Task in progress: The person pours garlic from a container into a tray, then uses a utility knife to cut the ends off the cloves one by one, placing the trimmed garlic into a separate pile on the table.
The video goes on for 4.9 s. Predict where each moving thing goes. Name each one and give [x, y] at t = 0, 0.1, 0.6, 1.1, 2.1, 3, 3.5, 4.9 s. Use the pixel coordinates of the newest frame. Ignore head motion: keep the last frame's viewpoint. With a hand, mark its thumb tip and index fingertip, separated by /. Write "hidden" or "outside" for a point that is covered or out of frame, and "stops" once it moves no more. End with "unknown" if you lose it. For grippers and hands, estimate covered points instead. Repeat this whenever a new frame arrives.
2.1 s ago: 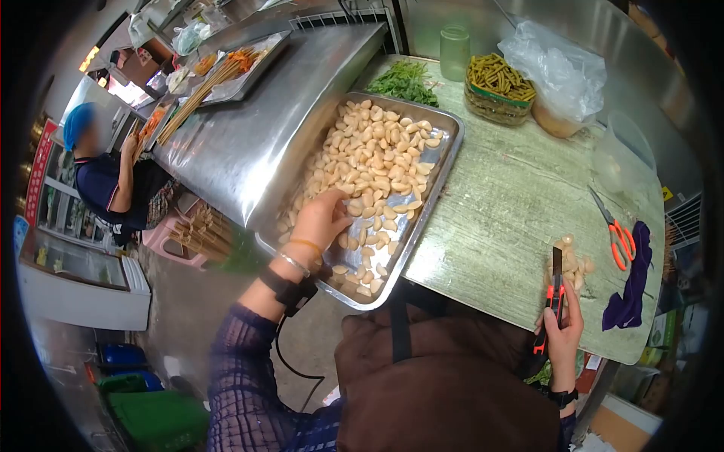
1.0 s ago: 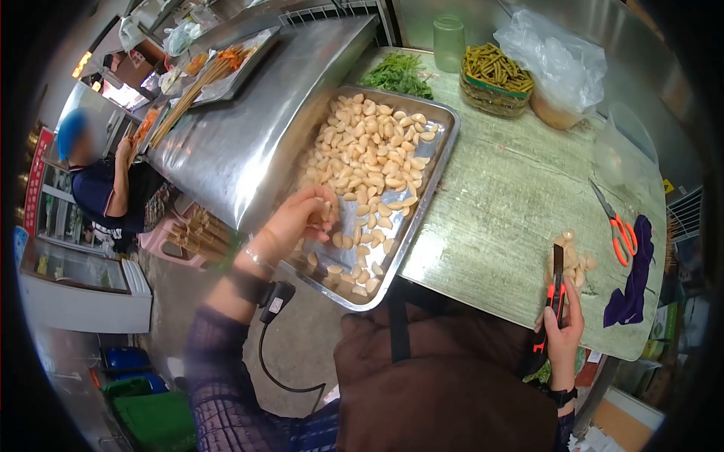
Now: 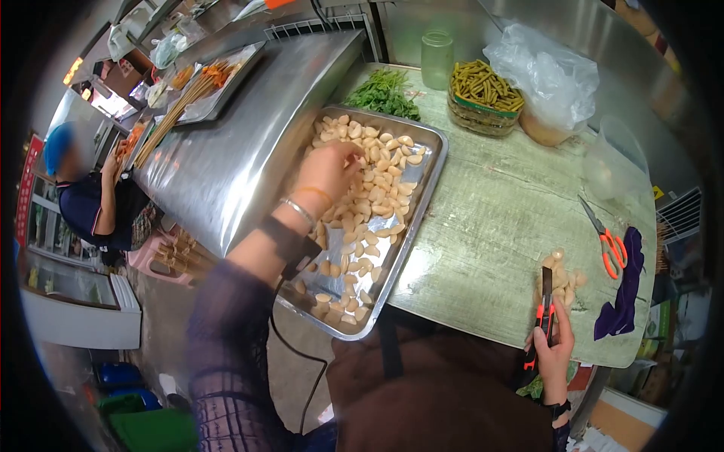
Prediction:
orange and black utility knife: [544, 316] [544, 316] [543, 316] [544, 316] [543, 318] [545, 315] [545, 312] [534, 330]
peeled garlic clove: hidden hidden hidden hidden hidden [339, 228] hidden [501, 299]
left hand: [357, 166]/[360, 157] [360, 158]/[367, 150] [354, 141]/[355, 155] [365, 154]/[352, 150] [366, 273]/[369, 267] [340, 236]/[350, 224] [438, 305]/[445, 293] [502, 308]/[501, 293]
right hand: [536, 331]/[552, 297] [536, 331]/[551, 298] [535, 333]/[550, 300] [534, 332]/[550, 300] [536, 331]/[551, 298] [536, 330]/[553, 297] [536, 329]/[553, 296] [529, 339]/[538, 312]

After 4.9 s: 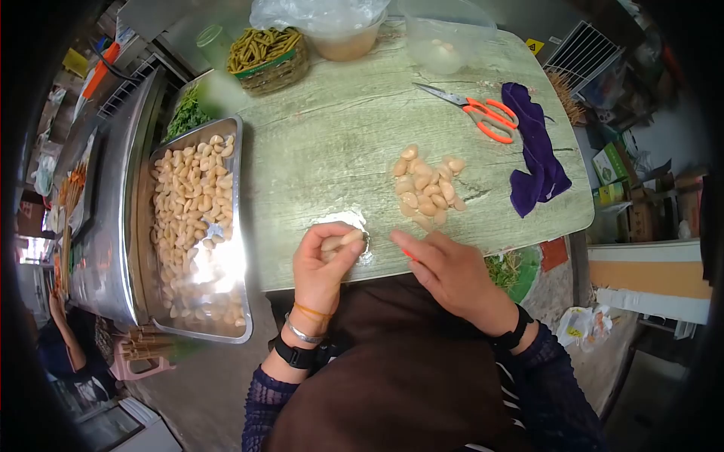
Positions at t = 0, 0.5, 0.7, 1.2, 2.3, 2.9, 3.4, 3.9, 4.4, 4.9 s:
orange and black utility knife: [408, 253] [404, 246] [404, 245] [386, 253] [550, 293] [420, 253] [413, 252] [421, 265] [413, 260] [429, 267]
peeled garlic clove: [352, 237] [349, 242] [349, 241] [329, 261] hidden [373, 245] [383, 241] [381, 242] [383, 242] [394, 233]
peeled garlic clove: [331, 243] [332, 247] [331, 247] [302, 273] hidden hidden hidden hidden hidden hidden
left hand: [359, 246]/[348, 230] [355, 249]/[344, 235] [354, 248]/[342, 235] [331, 271]/[316, 259] [373, 243]/[368, 239] [365, 251]/[370, 242] [373, 255]/[387, 244] [377, 251]/[383, 244] [376, 251]/[382, 244] [382, 246]/[387, 240]
right hand: [414, 264]/[395, 232] [410, 265]/[379, 243] [410, 265]/[378, 243] [402, 270]/[380, 240] [536, 290]/[542, 269] [427, 268]/[416, 232] [420, 268]/[407, 235] [428, 280]/[413, 244] [424, 276]/[405, 243] [443, 281]/[427, 251]

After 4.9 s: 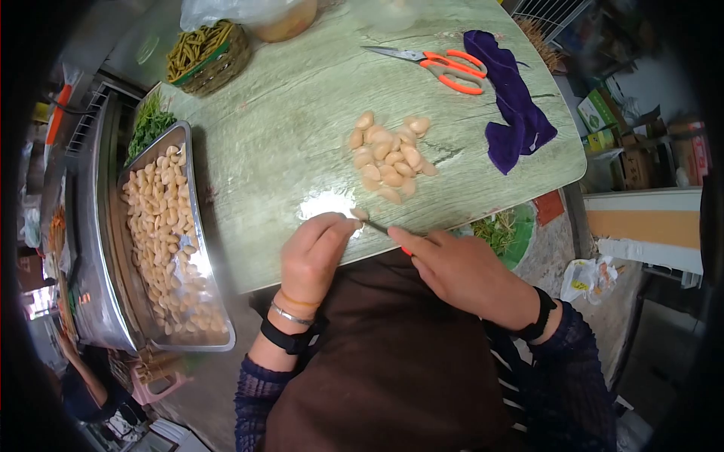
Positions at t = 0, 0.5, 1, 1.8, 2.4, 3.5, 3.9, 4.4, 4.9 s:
orange and black utility knife: [404, 245] [413, 237] [397, 238] [397, 235] [395, 231] [413, 244] [411, 239] [393, 238] [381, 238]
peeled garlic clove: [360, 214] [365, 194] stops
peeled garlic clove: hidden [314, 214] [339, 218] [354, 213] [355, 212] [361, 207] stops
peeled garlic clove: hidden hidden hidden hidden hidden hidden [322, 213] [337, 219] [336, 225]
left hand: [349, 229]/[351, 222] [308, 210]/[321, 196] [330, 230]/[339, 215] [341, 224]/[354, 211] [345, 219]/[351, 212] [350, 212]/[351, 202] [326, 221]/[325, 202] [330, 229]/[335, 221] [328, 235]/[332, 229]
right hand: [421, 259]/[398, 228] [422, 251]/[404, 215] [405, 250]/[386, 218] [406, 250]/[388, 217] [403, 246]/[386, 208] [425, 258]/[405, 221] [420, 253]/[401, 214] [403, 254]/[381, 218] [394, 251]/[364, 224]

